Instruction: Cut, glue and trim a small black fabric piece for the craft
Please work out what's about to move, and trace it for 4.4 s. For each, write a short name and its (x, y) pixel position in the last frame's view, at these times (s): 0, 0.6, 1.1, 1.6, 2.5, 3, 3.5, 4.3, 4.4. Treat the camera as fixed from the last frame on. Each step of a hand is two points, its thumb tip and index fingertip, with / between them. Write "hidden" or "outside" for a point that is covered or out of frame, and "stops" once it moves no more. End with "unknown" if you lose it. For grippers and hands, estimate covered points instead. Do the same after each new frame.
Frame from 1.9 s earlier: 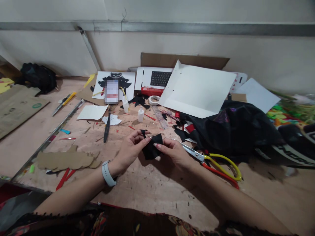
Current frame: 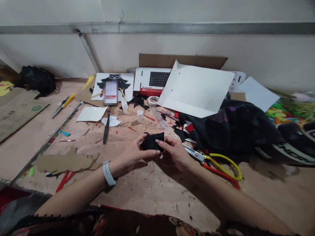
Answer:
small black fabric piece with green pattern: (152, 142) (152, 142) (151, 143) (155, 138) (159, 139) (166, 134) (151, 154) (149, 161) (148, 159)
left hand: (159, 153)/(154, 136) (159, 151)/(155, 139) (159, 152)/(153, 140) (155, 147)/(149, 132) (154, 145)/(149, 131) (149, 135)/(149, 132) (146, 143)/(150, 140) (150, 147)/(152, 141) (149, 146)/(148, 138)
right hand: (158, 141)/(156, 143) (158, 142)/(159, 146) (156, 144)/(157, 148) (159, 142)/(159, 142) (158, 144)/(156, 140) (162, 141)/(160, 141) (160, 150)/(149, 148) (156, 141)/(152, 139) (157, 139)/(151, 140)

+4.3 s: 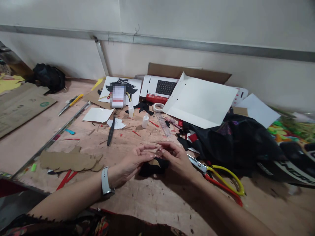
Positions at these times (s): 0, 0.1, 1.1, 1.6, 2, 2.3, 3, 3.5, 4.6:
small black fabric piece with green pattern: (153, 167) (153, 165) (147, 149) (108, 136) (53, 121) (45, 118) (52, 133) (85, 140) (147, 160)
left hand: (156, 153)/(157, 147) (155, 152)/(154, 144) (145, 149)/(147, 145) (104, 138)/(104, 130) (42, 125)/(42, 119) (36, 123)/(34, 114) (43, 134)/(43, 128) (77, 139)/(83, 134) (151, 151)/(149, 154)
right hand: (161, 148)/(157, 145) (162, 146)/(156, 146) (155, 161)/(149, 158) (176, 138)/(174, 137) (166, 148)/(165, 146) (181, 159)/(179, 156) (74, 187)/(73, 184) (77, 190)/(73, 187) (152, 154)/(155, 156)

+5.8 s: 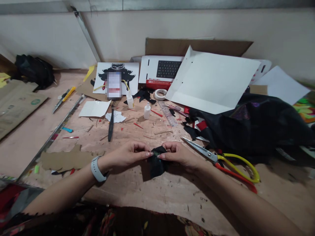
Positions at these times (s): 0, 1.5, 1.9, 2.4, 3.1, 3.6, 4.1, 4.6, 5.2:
small black fabric piece with green pattern: (157, 161) (160, 162) (153, 141) (157, 148) (157, 146) (157, 147) (156, 152) (155, 151) (145, 137)
left hand: (153, 154)/(150, 161) (153, 155)/(154, 158) (149, 140)/(150, 144) (148, 145)/(149, 153) (154, 150)/(151, 156) (153, 148)/(148, 156) (151, 145)/(150, 152) (156, 152)/(158, 151) (144, 134)/(146, 131)
right hand: (159, 158)/(158, 154) (161, 142)/(163, 146) (159, 143)/(159, 148) (157, 151)/(154, 150) (157, 154)/(154, 152) (155, 157)/(153, 154) (155, 159)/(158, 162) (153, 159)/(156, 162) (164, 127)/(163, 125)

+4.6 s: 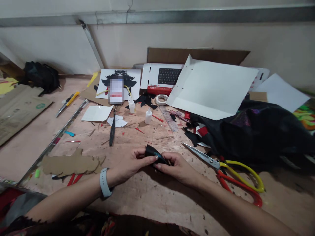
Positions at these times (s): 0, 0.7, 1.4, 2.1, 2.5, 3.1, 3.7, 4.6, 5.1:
small black fabric piece with green pattern: (156, 157) (146, 142) (146, 141) (151, 145) (148, 146) (147, 147) (150, 150) (141, 148) (141, 148)
glue bottle with yellow label: (149, 117) (149, 117) (154, 117) (174, 132) (176, 142) (180, 144) (196, 144) (188, 146) (183, 146)
left hand: (157, 158)/(159, 157) (146, 139)/(147, 136) (148, 142)/(148, 135) (142, 156)/(152, 152) (139, 153)/(148, 150) (139, 152)/(146, 145) (143, 157)/(152, 156) (168, 153)/(167, 151) (167, 150)/(167, 152)
right hand: (154, 165)/(157, 168) (165, 133)/(164, 131) (148, 119)/(152, 120) (166, 133)/(166, 130) (164, 145)/(165, 139) (166, 148)/(169, 141) (191, 139)/(191, 141) (177, 145)/(182, 149) (175, 145)/(179, 149)

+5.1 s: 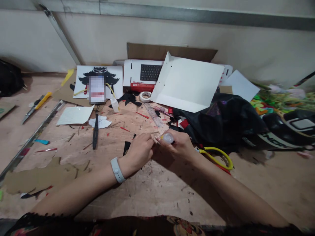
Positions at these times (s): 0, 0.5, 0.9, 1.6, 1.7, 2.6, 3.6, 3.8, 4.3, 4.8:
glue bottle with yellow label: (167, 139) (168, 136) (166, 141) (167, 138) (166, 142) (173, 136) (172, 137) (172, 138) (169, 138) (170, 140)

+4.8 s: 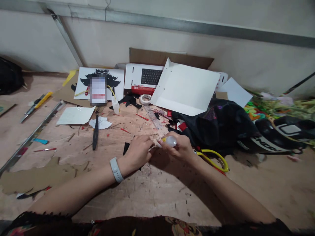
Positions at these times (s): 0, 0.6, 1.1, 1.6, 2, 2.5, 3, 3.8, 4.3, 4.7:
glue bottle with yellow label: (169, 142) (188, 132) (189, 140) (187, 143) (187, 143) (184, 144) (184, 144) (187, 126) (189, 127) (178, 133)
small brown cardboard piece: hidden hidden (160, 149) (158, 150) (159, 151) (159, 151) (159, 151) (156, 145) (155, 146) (157, 148)
left hand: (153, 148)/(154, 148) (155, 148)/(154, 147) (168, 145)/(170, 153) (166, 149)/(167, 151) (165, 149)/(166, 149) (165, 150)/(168, 149) (166, 151)/(169, 151) (161, 144)/(164, 144) (163, 145)/(164, 146) (163, 145)/(165, 144)
right hand: (160, 142)/(164, 145) (181, 127)/(185, 132) (177, 141)/(180, 142) (173, 143)/(176, 143) (174, 142)/(176, 143) (172, 143)/(173, 144) (170, 141)/(173, 142) (181, 124)/(182, 126) (184, 124)/(182, 124) (170, 136)/(173, 132)

